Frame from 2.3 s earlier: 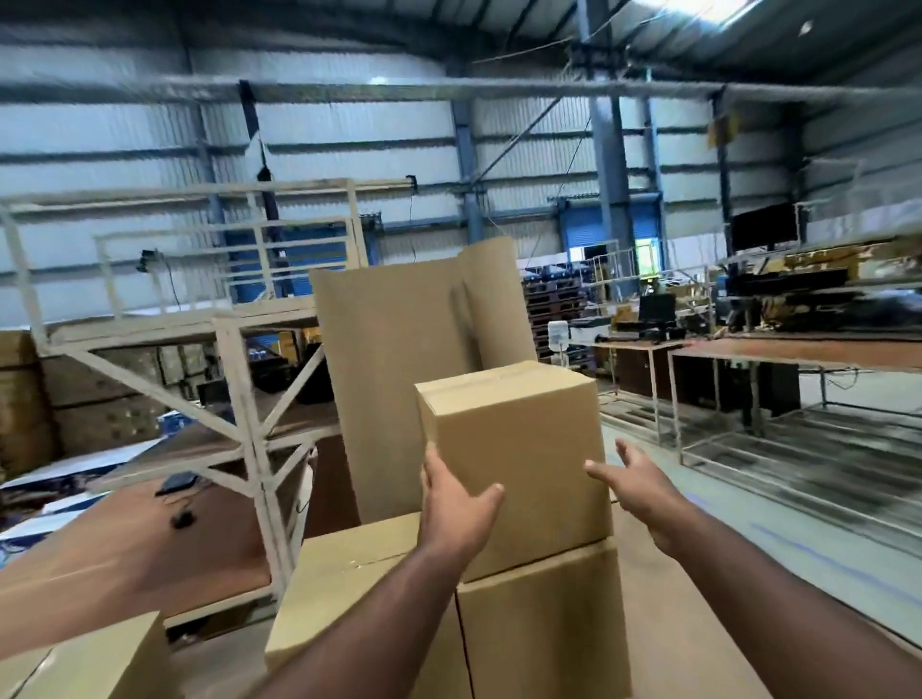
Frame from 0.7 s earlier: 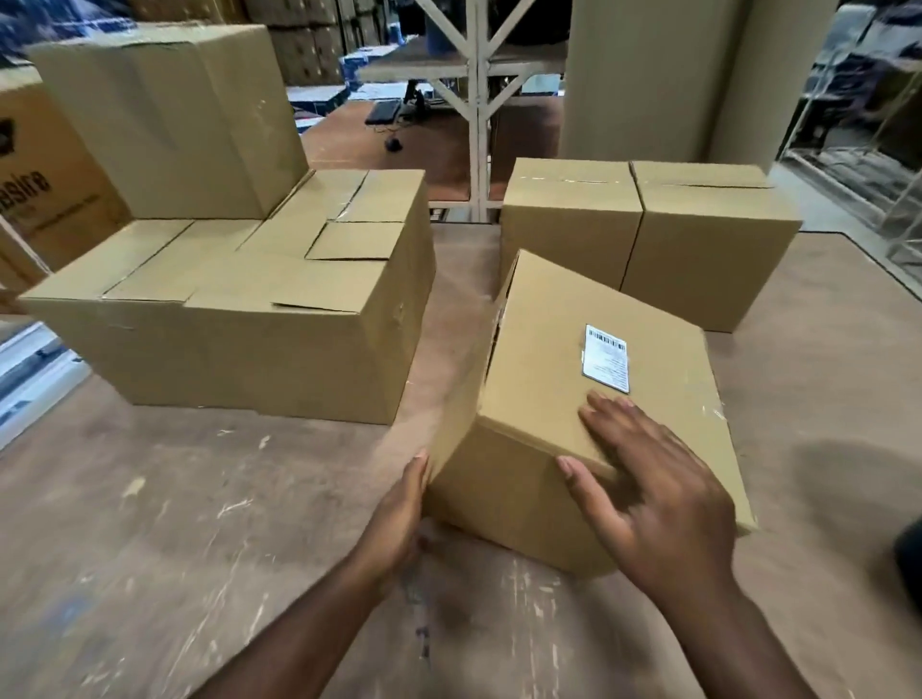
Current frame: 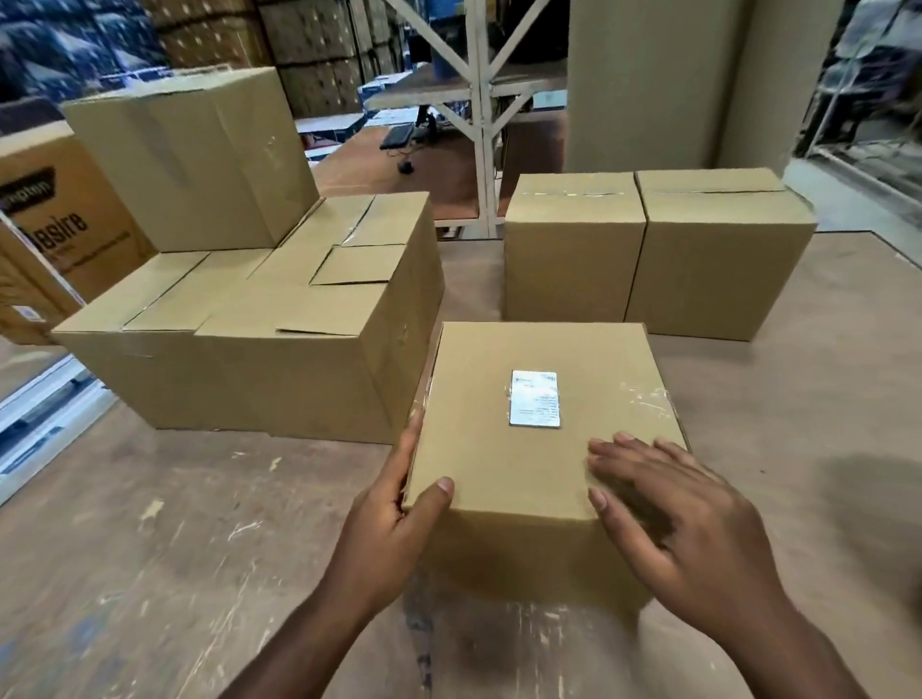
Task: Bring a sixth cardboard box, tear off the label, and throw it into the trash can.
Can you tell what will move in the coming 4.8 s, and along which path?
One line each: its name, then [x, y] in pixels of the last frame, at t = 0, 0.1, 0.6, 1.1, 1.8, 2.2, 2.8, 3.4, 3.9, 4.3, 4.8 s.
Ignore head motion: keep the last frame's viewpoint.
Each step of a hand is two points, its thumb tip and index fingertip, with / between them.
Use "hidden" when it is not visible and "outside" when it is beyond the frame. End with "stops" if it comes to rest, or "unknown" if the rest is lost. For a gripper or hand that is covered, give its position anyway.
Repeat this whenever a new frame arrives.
white barcode label with blue back: [534, 399] [534, 399] [534, 399] [534, 399] [473, 399] [481, 403] [484, 395] [480, 398] [482, 401] [464, 387] [466, 342]
left hand: [444, 482]/[421, 407] [449, 473]/[427, 400] [522, 378]/[521, 360] [524, 380]/[526, 368] [520, 437]/[523, 396] [514, 390]/[516, 379] [512, 383]/[519, 377] [513, 382]/[516, 377] [514, 378]/[515, 372] [508, 364]/[510, 367] [492, 341]/[514, 360]
right hand: [603, 493]/[590, 465] [608, 473]/[594, 456] [561, 387]/[565, 378] [557, 390]/[553, 371] [554, 395]/[554, 400] [548, 389]/[562, 391] [576, 386]/[568, 379] [560, 390]/[555, 401] [551, 383]/[551, 392] [539, 374]/[549, 377] [571, 351]/[579, 349]

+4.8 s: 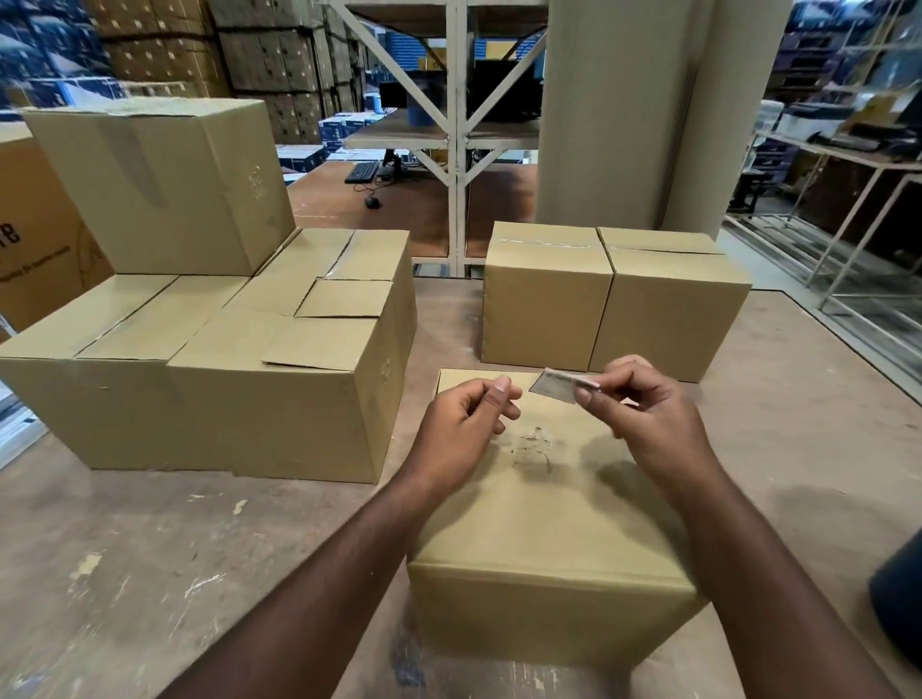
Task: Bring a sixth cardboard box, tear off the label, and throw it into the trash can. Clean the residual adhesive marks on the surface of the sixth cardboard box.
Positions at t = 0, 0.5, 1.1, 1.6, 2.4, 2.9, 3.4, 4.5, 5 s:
white barcode label with blue back: [562, 386] [669, 466] outside hidden hidden hidden hidden hidden hidden
left hand: [502, 379]/[520, 397] [642, 437]/[645, 414] outside [745, 445]/[761, 417] [464, 423]/[479, 390] [465, 424]/[481, 390] [464, 423]/[480, 388] [456, 424]/[474, 396] [453, 424]/[472, 395]
right hand: [583, 391]/[591, 389] [726, 499]/[706, 470] outside [812, 496]/[807, 456] [539, 477]/[522, 429] [535, 477]/[515, 432] [525, 471]/[542, 435] [558, 444]/[561, 406] [564, 439]/[582, 398]

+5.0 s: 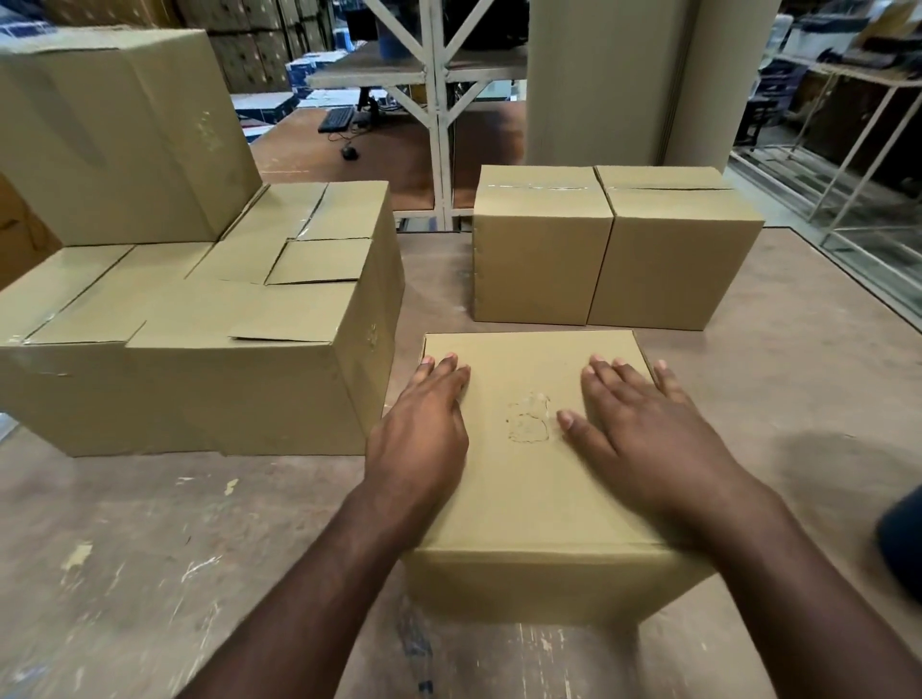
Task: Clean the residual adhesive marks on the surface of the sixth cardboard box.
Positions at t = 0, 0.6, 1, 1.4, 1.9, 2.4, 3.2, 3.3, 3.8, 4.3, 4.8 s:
right hand: [566, 406]/[584, 358] [525, 453]/[542, 402] [547, 428]/[552, 390] [517, 493]/[481, 448] [568, 417]/[551, 398] [569, 420]/[553, 412] [576, 422]/[553, 417] [577, 423]/[555, 421] [576, 425]/[563, 424] [545, 441]/[536, 383] [511, 453]/[499, 387]

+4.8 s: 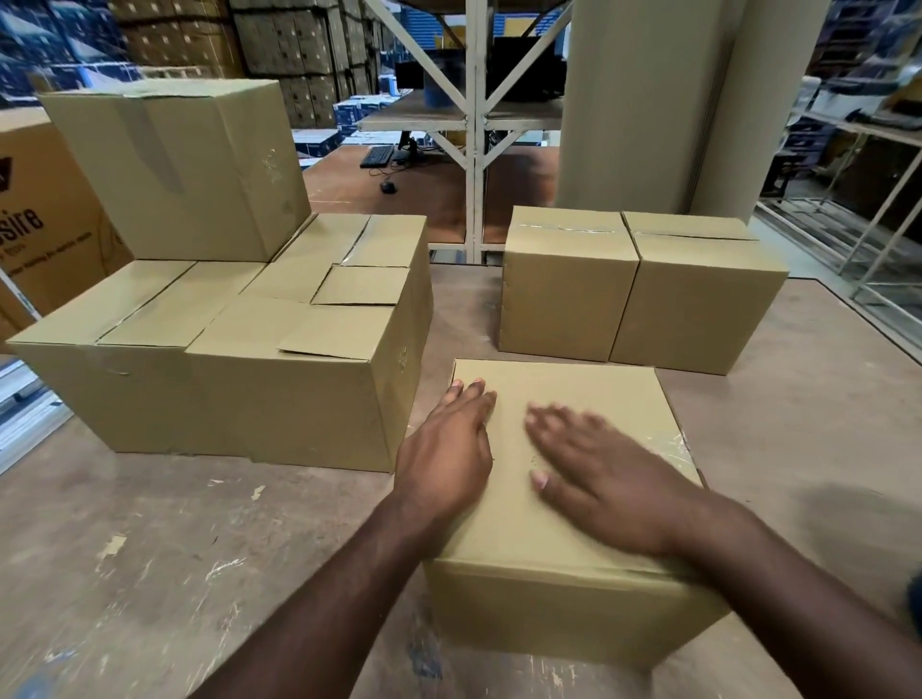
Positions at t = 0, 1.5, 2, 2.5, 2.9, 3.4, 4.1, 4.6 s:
left hand: [470, 417]/[493, 385] [487, 433]/[495, 400] stops
right hand: [535, 474]/[525, 412] [571, 439]/[572, 389] [593, 427]/[590, 427] [584, 426]/[568, 425] [570, 433]/[564, 407] [576, 428]/[575, 426] [576, 413]/[578, 426] [581, 428]/[565, 417]

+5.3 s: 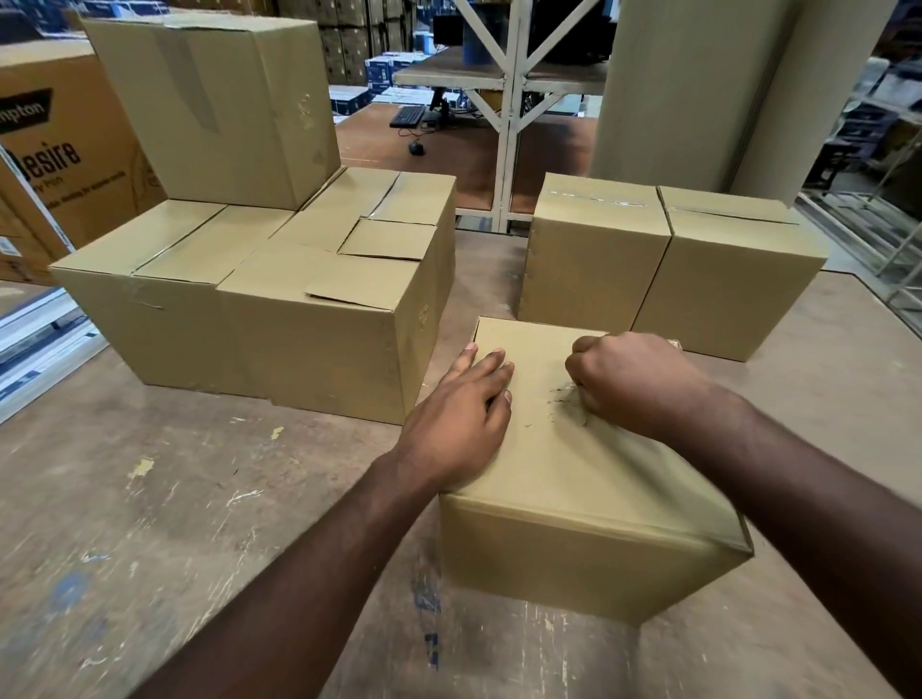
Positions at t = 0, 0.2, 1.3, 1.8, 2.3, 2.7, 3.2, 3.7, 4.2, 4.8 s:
brown cardboard box: [582, 468] [582, 468] [582, 468] [598, 465] [589, 446] [512, 364] [419, 200] [334, 4] [353, 69] [362, 122]
left hand: [506, 387]/[510, 357] [505, 387]/[509, 358] [498, 388]/[507, 358] [468, 381]/[511, 404] [457, 397]/[462, 399] [346, 277]/[357, 294] [160, 82]/[215, 97] outside [288, 42]/outside [293, 89]/[285, 16]
right hand: [590, 373]/[598, 382] [589, 380]/[597, 384] [530, 450]/[533, 381] [642, 407]/[671, 362] [716, 455]/[707, 436] [677, 410]/[640, 375] [575, 362]/[583, 249] [431, 149]/[450, 72] [415, 114]/[431, 57] [418, 164]/[431, 103]

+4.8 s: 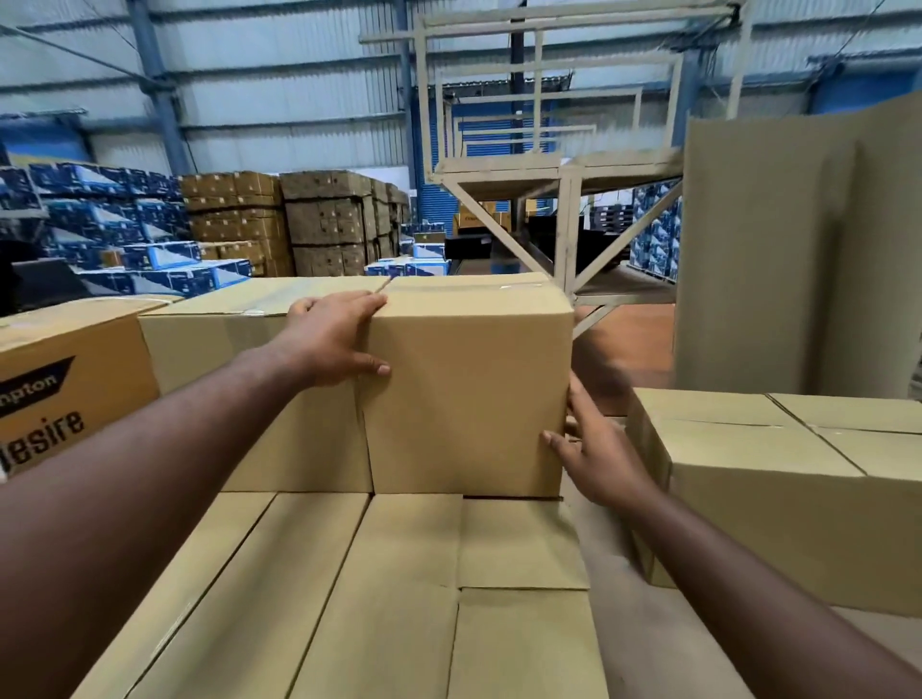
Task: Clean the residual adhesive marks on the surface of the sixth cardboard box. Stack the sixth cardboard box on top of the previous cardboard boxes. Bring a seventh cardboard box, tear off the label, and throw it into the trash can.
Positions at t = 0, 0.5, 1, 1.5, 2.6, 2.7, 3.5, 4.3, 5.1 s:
brown cardboard box: [742, 497] [742, 497] [742, 497] [755, 495] [854, 630] [867, 648] outside outside outside
left hand: [394, 366]/[385, 290] [464, 423]/[455, 358] outside/[882, 510] [790, 542]/[740, 476] [885, 646]/[753, 547] [914, 675]/[765, 570] outside outside outside
right hand: [547, 433]/[561, 364] [596, 501]/[639, 388] outside [859, 560]/[853, 480] outside outside outside outside outside

